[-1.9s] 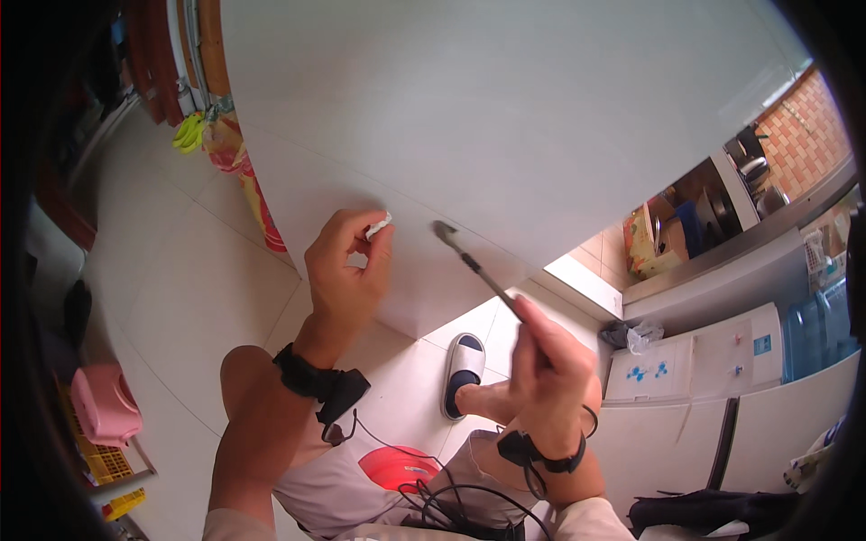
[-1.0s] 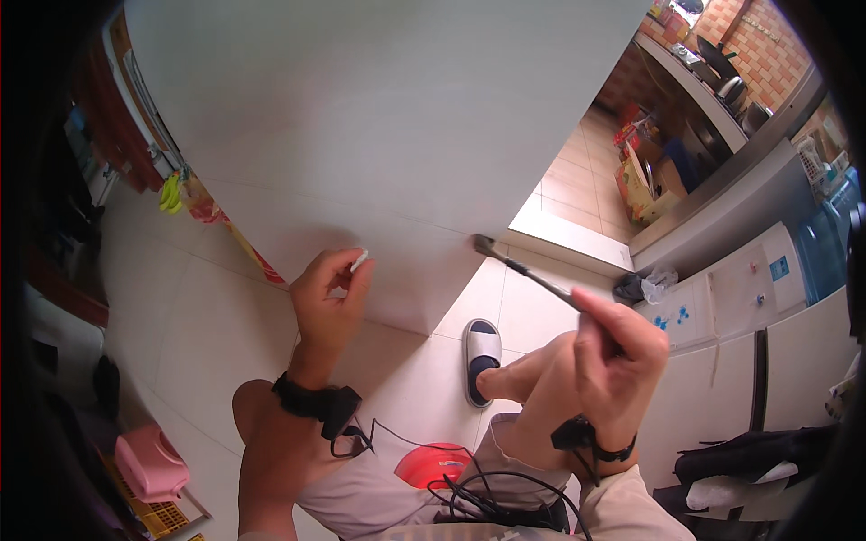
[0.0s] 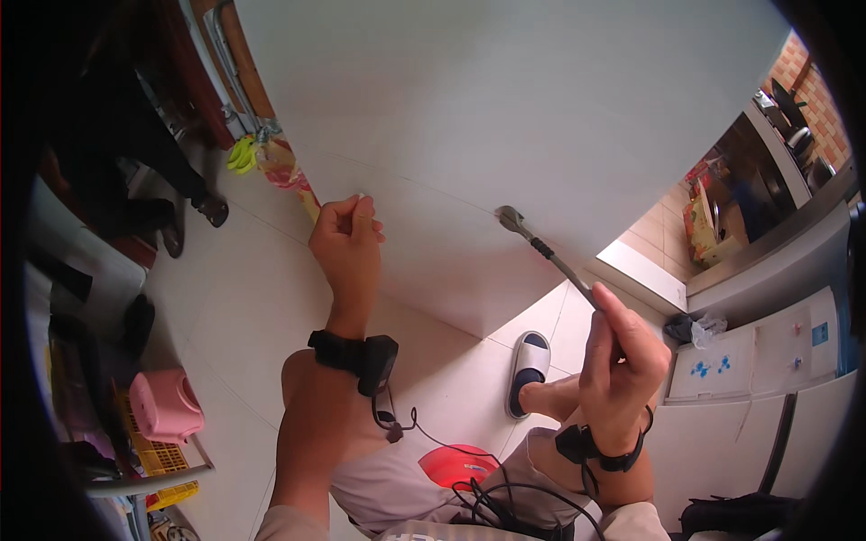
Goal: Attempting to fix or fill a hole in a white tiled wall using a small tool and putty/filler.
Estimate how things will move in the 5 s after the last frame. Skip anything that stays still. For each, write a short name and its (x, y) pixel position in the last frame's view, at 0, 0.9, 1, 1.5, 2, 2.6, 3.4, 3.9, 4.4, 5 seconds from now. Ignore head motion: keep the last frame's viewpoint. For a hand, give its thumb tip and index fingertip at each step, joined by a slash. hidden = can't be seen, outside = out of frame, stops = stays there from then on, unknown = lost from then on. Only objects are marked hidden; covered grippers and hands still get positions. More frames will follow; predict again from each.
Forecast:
slim metal tapping hammer: (552, 258) (419, 234) (455, 239) (540, 273) (513, 273) (569, 284) (580, 303) (555, 300) (523, 281) (506, 270)
small white chalk-like stick: (360, 199) (370, 216) (371, 218) (376, 228) (402, 229) (417, 220) (486, 263) (452, 241) (412, 240) (441, 245)
left hand: (372, 200)/(366, 202) (379, 210)/(376, 216) (372, 218)/(368, 222) (386, 227)/(380, 226) (410, 232)/(405, 231) (427, 221)/(421, 218) (489, 269)/(487, 262) (456, 249)/(450, 249) (423, 242)/(418, 238) (442, 251)/(438, 250)
right hand: (597, 316)/(598, 281) (468, 274)/(452, 244) (501, 292)/(489, 260) (584, 329)/(583, 297) (554, 324)/(549, 295) (612, 315)/(608, 296) (615, 320)/(610, 305) (586, 325)/(580, 311) (554, 319)/(549, 300) (550, 311)/(546, 294)

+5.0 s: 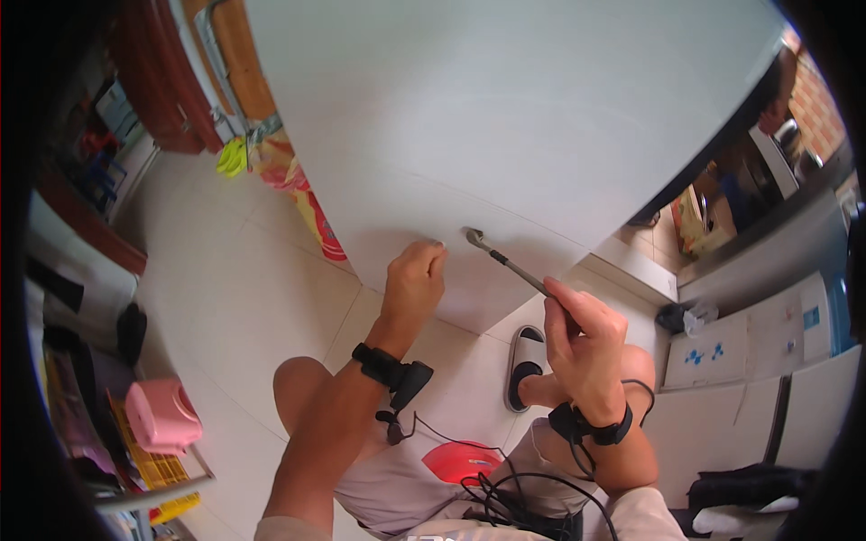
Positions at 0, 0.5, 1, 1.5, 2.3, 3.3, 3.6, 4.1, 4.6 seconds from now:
slim metal tapping hammer: (509, 265) (432, 233) (333, 181) (345, 179) (469, 214) (500, 251) (522, 249) (568, 261) (611, 270)
small white chalk-like stick: (440, 245) (345, 201) (323, 193) hidden hidden (401, 217) (414, 217) (422, 226) (416, 227)
left hand: (441, 250)/(437, 249) (351, 197)/(348, 201) (326, 192)/(326, 194) (320, 195)/(318, 196) (377, 213)/(372, 216) (409, 217)/(404, 218) (422, 217)/(415, 216) (429, 226)/(424, 221) (425, 230)/(420, 225)
right hand: (552, 303)/(548, 287) (478, 262)/(463, 243) (370, 200)/(358, 187) (393, 204)/(382, 192) (515, 253)/(501, 231) (567, 281)/(559, 266) (589, 281)/(583, 265) (618, 299)/(613, 279) (654, 305)/(651, 286)

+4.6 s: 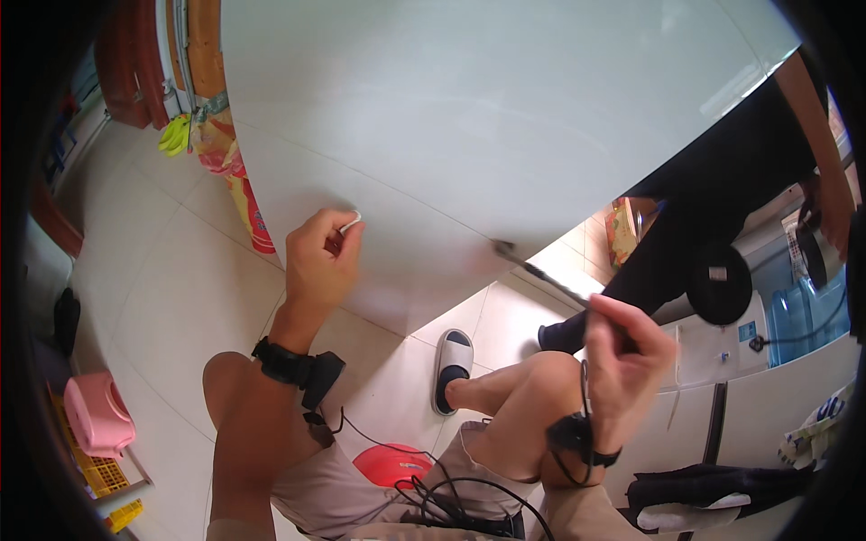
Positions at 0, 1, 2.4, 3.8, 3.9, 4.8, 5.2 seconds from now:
slim metal tapping hammer: (547, 279) (539, 282) (483, 263) (509, 281) (496, 278) (507, 306) (506, 312)
small white chalk-like stick: (349, 223) (430, 247) (346, 233) (377, 243) (386, 240) (453, 270) (406, 258)
left hand: (359, 226)/(354, 220) (434, 262)/(429, 253) (351, 236)/(351, 229) (378, 252)/(378, 245) (385, 251)/(386, 243) (449, 277)/(454, 269) (429, 295)/(430, 291)
right hand: (589, 315)/(587, 296) (588, 315)/(587, 297) (519, 308)/(515, 287) (550, 314)/(549, 296) (543, 309)/(542, 293) (546, 317)/(538, 306) (545, 322)/(538, 314)

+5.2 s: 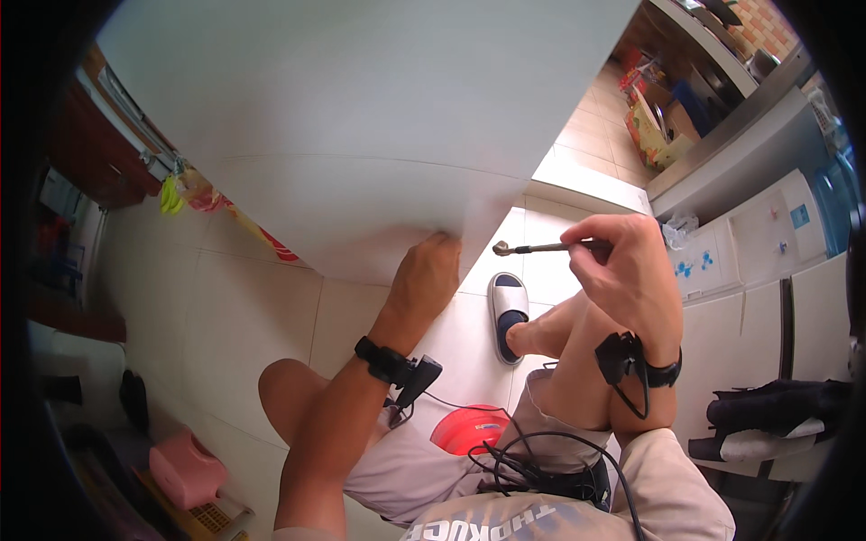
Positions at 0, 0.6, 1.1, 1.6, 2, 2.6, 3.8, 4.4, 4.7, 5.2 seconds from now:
slim metal tapping hammer: (533, 249) (418, 213) (365, 237) (319, 213) (283, 212) (267, 225) (433, 224) (459, 256) (471, 252) (497, 244)
small white chalk-like stick: (413, 221) (344, 227) (304, 210) (271, 215) (255, 215) (248, 215) hidden hidden hidden hidden
left hand: (454, 250)/(454, 246) (352, 228)/(347, 223) (310, 211)/(303, 204) (276, 211)/(272, 206) (258, 212)/(254, 210) (251, 217)/(249, 214) (376, 268)/(377, 261) (373, 235)/(373, 234) (389, 235)/(387, 231) (404, 238)/(401, 236)
right hand: (580, 251)/(571, 242) (473, 245)/(459, 229) (411, 243)/(399, 232) (357, 234)/(353, 226) (314, 221)/(310, 215) (290, 212)/(293, 209) (478, 238)/(468, 225) (500, 249)/(495, 241) (515, 245)/(507, 239) (536, 246)/(527, 238)

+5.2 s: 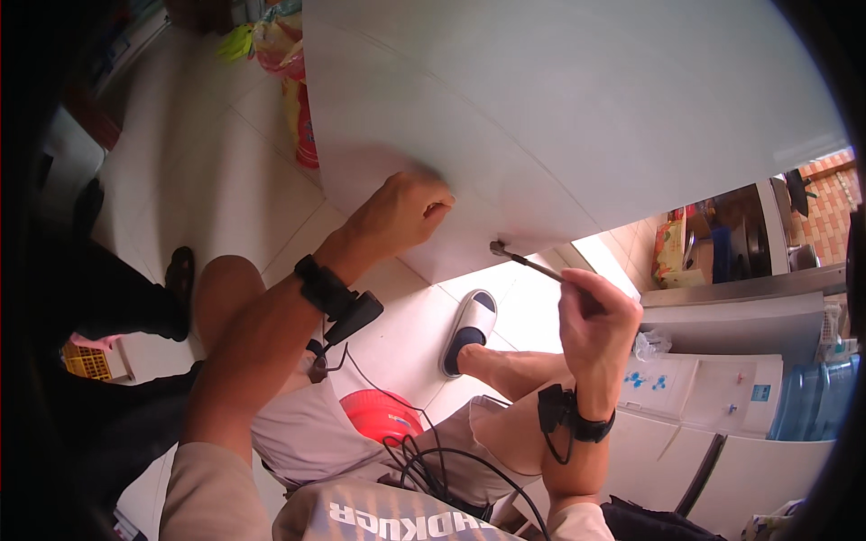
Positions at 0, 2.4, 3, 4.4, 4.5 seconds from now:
slim metal tapping hammer: (528, 262) (429, 170) (457, 231) (454, 216) (447, 217)
left hand: (442, 206)/(442, 202) (371, 113)/(368, 111) (395, 197)/(396, 199) (421, 163)/(414, 158) (421, 161)/(414, 156)
right hand: (560, 285)/(557, 273) (455, 201)/(456, 187) (473, 266)/(465, 252) (465, 260)/(459, 248) (465, 255)/(459, 243)

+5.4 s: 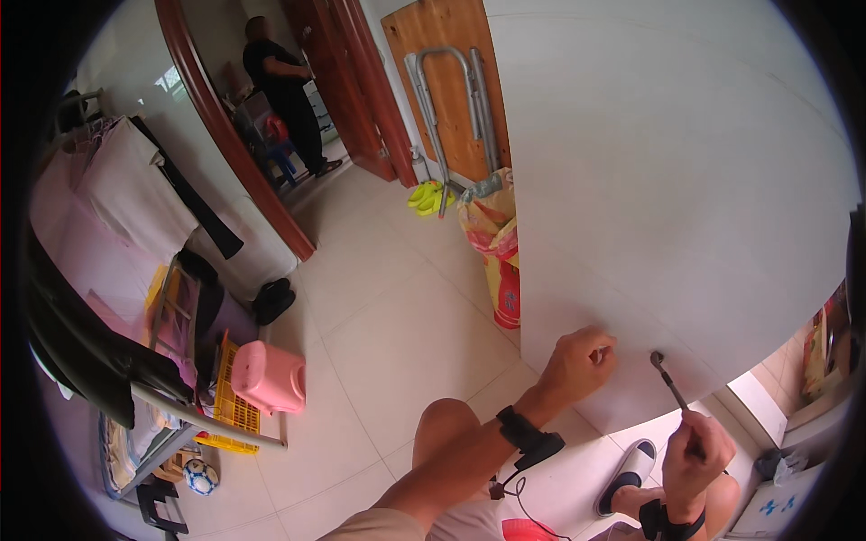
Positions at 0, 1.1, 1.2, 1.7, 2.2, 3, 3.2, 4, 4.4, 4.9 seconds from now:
slim metal tapping hammer: (670, 383) (663, 377) (646, 379) (671, 370) (668, 372) (662, 381) (699, 390) (693, 402) (715, 409) (720, 412)
small white chalk-like stick: hidden (595, 347) (594, 340) (593, 327) (618, 323) (569, 324) (592, 341) (637, 359) (633, 363) (689, 370)
left hand: (608, 349)/(611, 341) (603, 350)/(603, 344) (604, 345)/(603, 335) (600, 333)/(601, 320) (616, 330)/(623, 318) (574, 328)/(574, 321) (594, 345)/(595, 335) (640, 363)/(646, 354) (636, 367)/(643, 357) (684, 381)/(689, 369)
right hand: (688, 426)/(686, 416) (676, 421)/(675, 416) (658, 416)/(658, 408) (684, 417)/(687, 413) (682, 416)/(687, 409) (677, 415)/(677, 410) (704, 435)/(709, 430) (704, 444)/(708, 439) (728, 450)/(733, 446) (748, 442)/(750, 439)

